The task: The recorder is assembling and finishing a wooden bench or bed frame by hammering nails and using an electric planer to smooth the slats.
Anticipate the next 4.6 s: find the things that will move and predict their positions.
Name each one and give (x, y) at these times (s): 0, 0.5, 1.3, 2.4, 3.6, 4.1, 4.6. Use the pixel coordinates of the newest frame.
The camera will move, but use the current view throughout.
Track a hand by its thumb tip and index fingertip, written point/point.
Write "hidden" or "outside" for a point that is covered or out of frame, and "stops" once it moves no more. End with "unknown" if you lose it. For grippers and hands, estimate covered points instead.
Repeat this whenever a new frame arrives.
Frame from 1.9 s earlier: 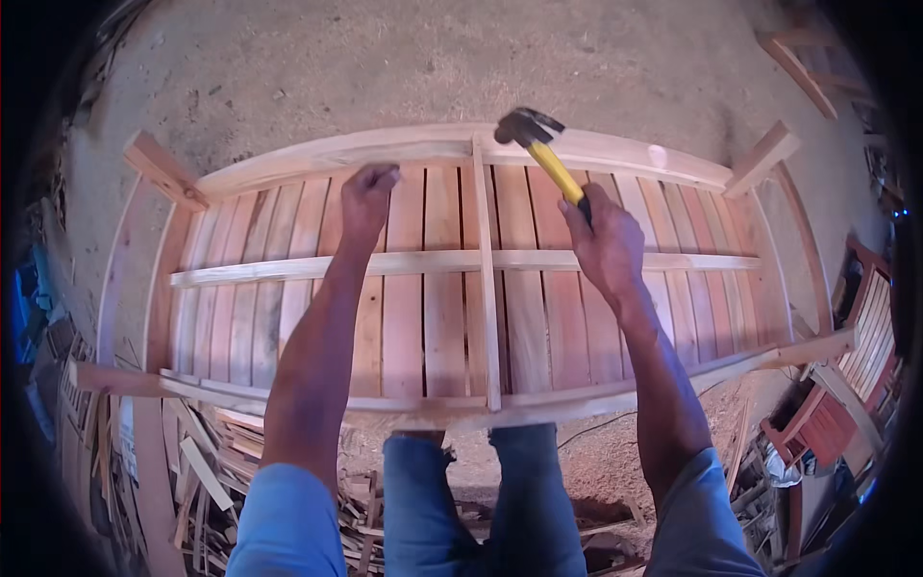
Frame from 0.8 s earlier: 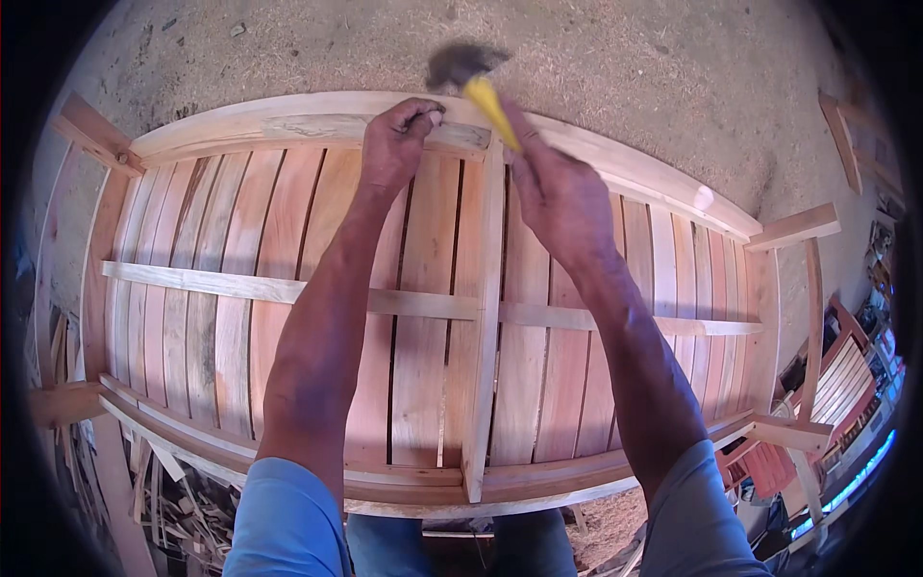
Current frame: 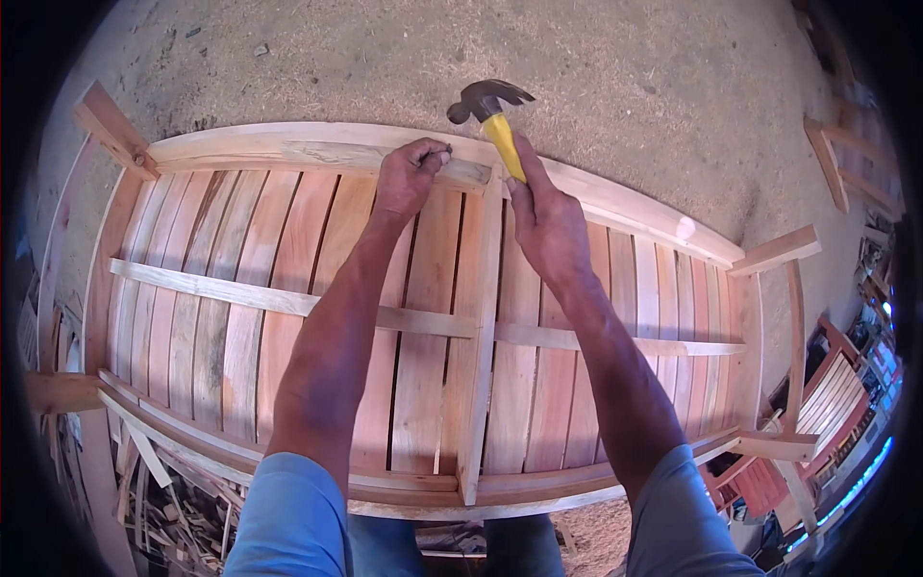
yellow-handled claw hammer: (503, 144) (556, 144) (646, 18) (551, 134) (603, 53) (723, 72) (715, 85)
left hand: (446, 157)/(444, 147) (410, 172)/(400, 116) (404, 174)/(393, 124) (422, 167)/(412, 121) (396, 181)/(384, 134) (410, 175)/(396, 129) (408, 175)/(394, 127)
right hand: (515, 186)/(520, 135) (542, 190)/(556, 167) (621, 70)/(659, 11) (544, 190)/(565, 142) (540, 148)/(569, 86) (652, 140)/(676, 84) (703, 111)/(733, 65)

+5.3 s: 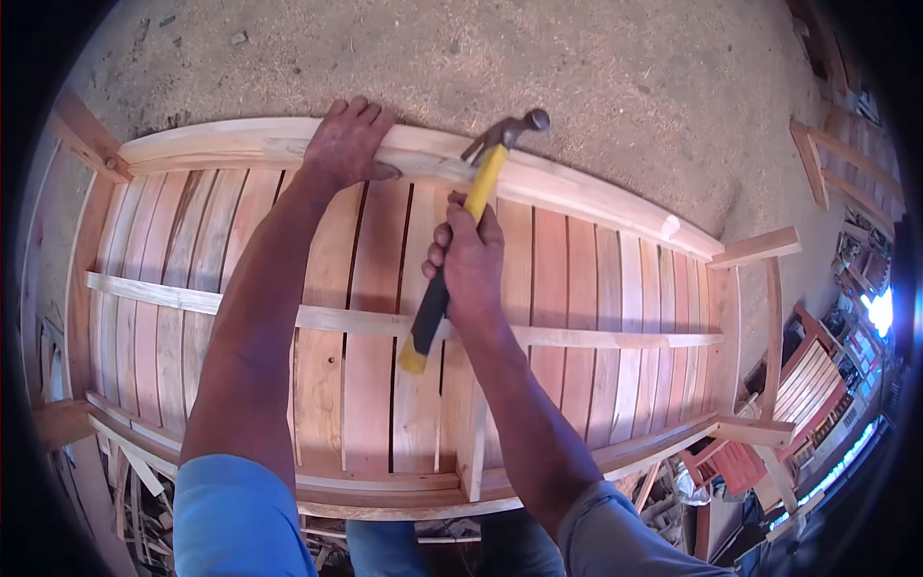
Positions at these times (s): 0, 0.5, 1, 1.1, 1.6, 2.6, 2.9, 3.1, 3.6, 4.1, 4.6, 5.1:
yellow-handled claw hammer: (479, 195) (441, 204) (435, 201) (436, 201) (440, 203) (458, 239) (469, 256) (456, 241) (528, 200) (499, 165) (572, 147) (527, 178)
right hand: (447, 211)/(443, 208) (422, 196)/(412, 205) (416, 188)/(405, 201) (416, 188)/(405, 201) (422, 189)/(408, 204) (436, 231)/(418, 243) (453, 248)/(428, 258) (437, 240)/(417, 257) (515, 238)/(541, 208) (501, 219)/(527, 161) (551, 210)/(582, 148) (519, 224)/(524, 173)

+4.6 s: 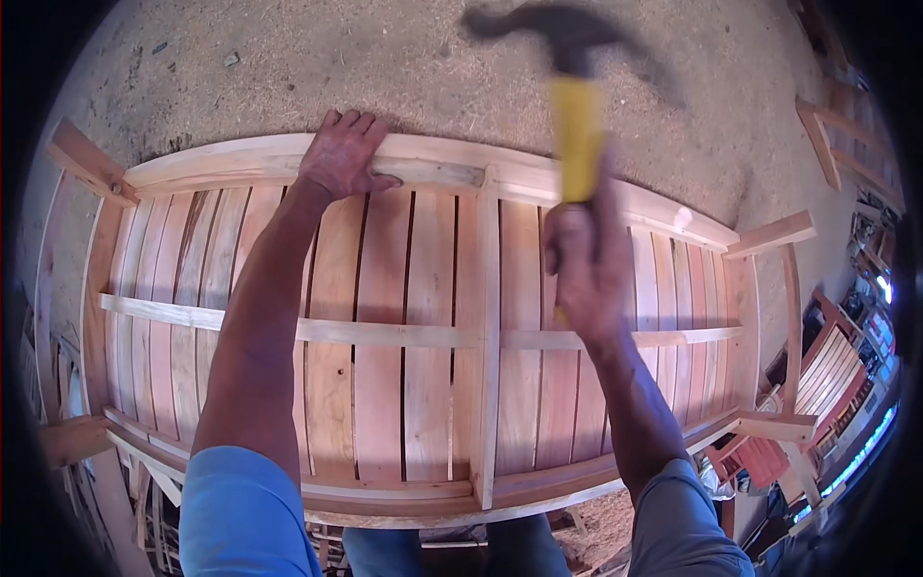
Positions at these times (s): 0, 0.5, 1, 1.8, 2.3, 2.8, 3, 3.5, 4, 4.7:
yellow-handled claw hammer: (578, 144) (536, 179) (496, 184) (480, 194) (441, 116) (404, 156) (407, 104) (391, 120) (403, 99) (390, 184)
small metal nail: hidden hidden (304, 235) (369, 152) (371, 149) (371, 146) (366, 152) (360, 153) (360, 153) hidden
left hand: (391, 182)/(379, 132) (394, 159)/(371, 125) (318, 236)/(326, 220) (364, 150)/(364, 140) (371, 151)/(370, 141) (377, 150)/(376, 141) (364, 158)/(358, 139) (344, 173)/(331, 127) (343, 181)/(329, 135) (359, 176)/(347, 129)
right hand: (560, 211)/(589, 145) (530, 227)/(533, 174) (532, 219)/(526, 173) (490, 243)/(498, 189) (441, 186)/(476, 98) (426, 203)/(423, 140) (425, 171)/(438, 79) (412, 180)/(427, 107) (416, 159)/(450, 68) (419, 206)/(430, 143)

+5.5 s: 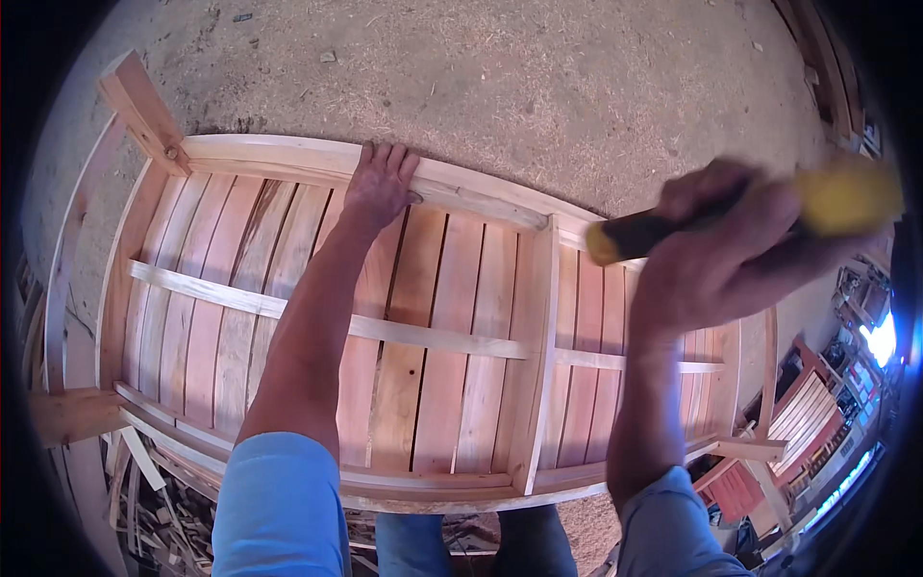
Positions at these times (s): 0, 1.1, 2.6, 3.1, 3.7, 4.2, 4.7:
yellow-handled claw hammer: (808, 206) (498, 230) (639, 433) (625, 506) (568, 472) (579, 459) (637, 467)
slatted wooden bench frame: (542, 352) (542, 352) (542, 352) (552, 374) (528, 353) (534, 360) (575, 370)
left hand: (415, 202)/(407, 156) (418, 199)/(412, 155) (382, 291)/(373, 258) (420, 499)/(406, 464) (466, 492)/(443, 460) (467, 494)/(433, 470) (509, 527)/(454, 498)
right hand: (669, 179)/(674, 157) (518, 264)/(538, 228) (625, 452)/(625, 452) (615, 499)/(606, 506) (601, 458)/(588, 448) (602, 451)/(590, 435) (664, 449)/(647, 436)

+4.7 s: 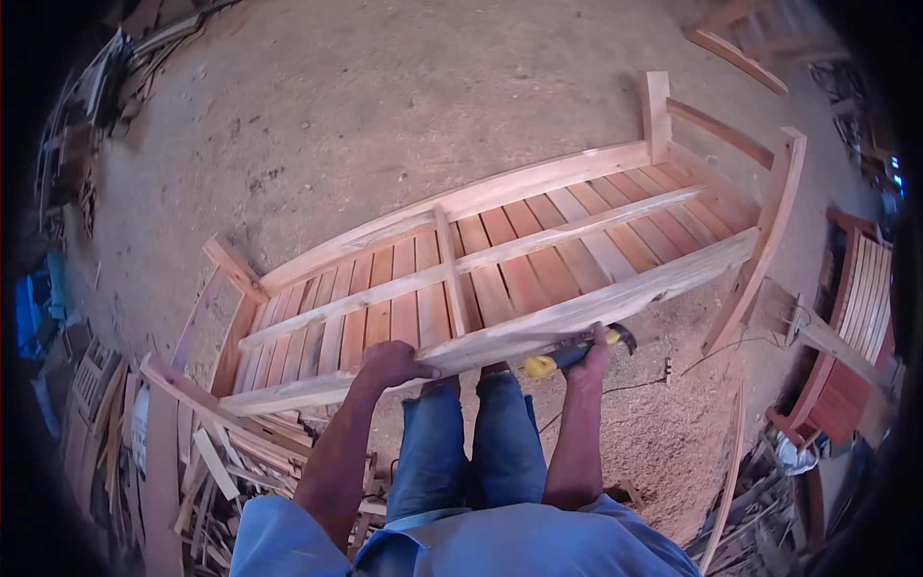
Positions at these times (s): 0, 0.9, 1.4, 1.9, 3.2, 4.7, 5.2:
yellow-handled claw hammer: (583, 349) (584, 277) (594, 285) (576, 277) (723, 378) (766, 360) (736, 411)
slatted wooden bench frame: (454, 270) (437, 242) (440, 239) (439, 237) (447, 240) (459, 238) (422, 274)
left hand: (436, 378)/(407, 367) (378, 317)/(345, 285) (353, 320)/(345, 293) (348, 322)/(348, 295) (341, 325)/(302, 280) (277, 250)/(268, 264) (299, 263)/(287, 271)
right hand: (599, 326)/(584, 320) (589, 233)/(578, 236) (598, 242)/(583, 246) (586, 233)/(578, 243) (735, 350)/(726, 357) (773, 337)/(758, 337) (742, 386)/(728, 382)

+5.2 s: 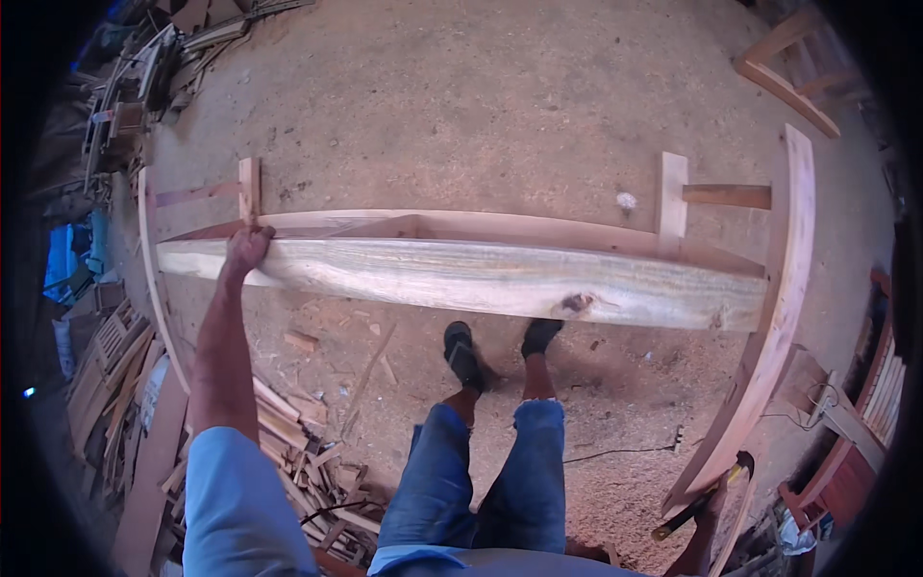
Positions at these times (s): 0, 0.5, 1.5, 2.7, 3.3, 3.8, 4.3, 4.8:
yellow-handled claw hammer: (710, 496) (733, 552) hidden (466, 350) (298, 145) (292, 143) (390, 242) (379, 301)
slatted wooden bench frame: (397, 260) (464, 295) (419, 187) (421, 121) stops
left hand: (269, 223)/(263, 229) (302, 238)/(294, 249) (330, 18)/(313, 58) (332, 122)/(306, 95) (311, 185)/(275, 183) (313, 179)/(279, 178) (320, 165)/(286, 162) (315, 167)/(282, 163)
right hand: (726, 469)/(712, 460) (754, 536)/(743, 535) unknown

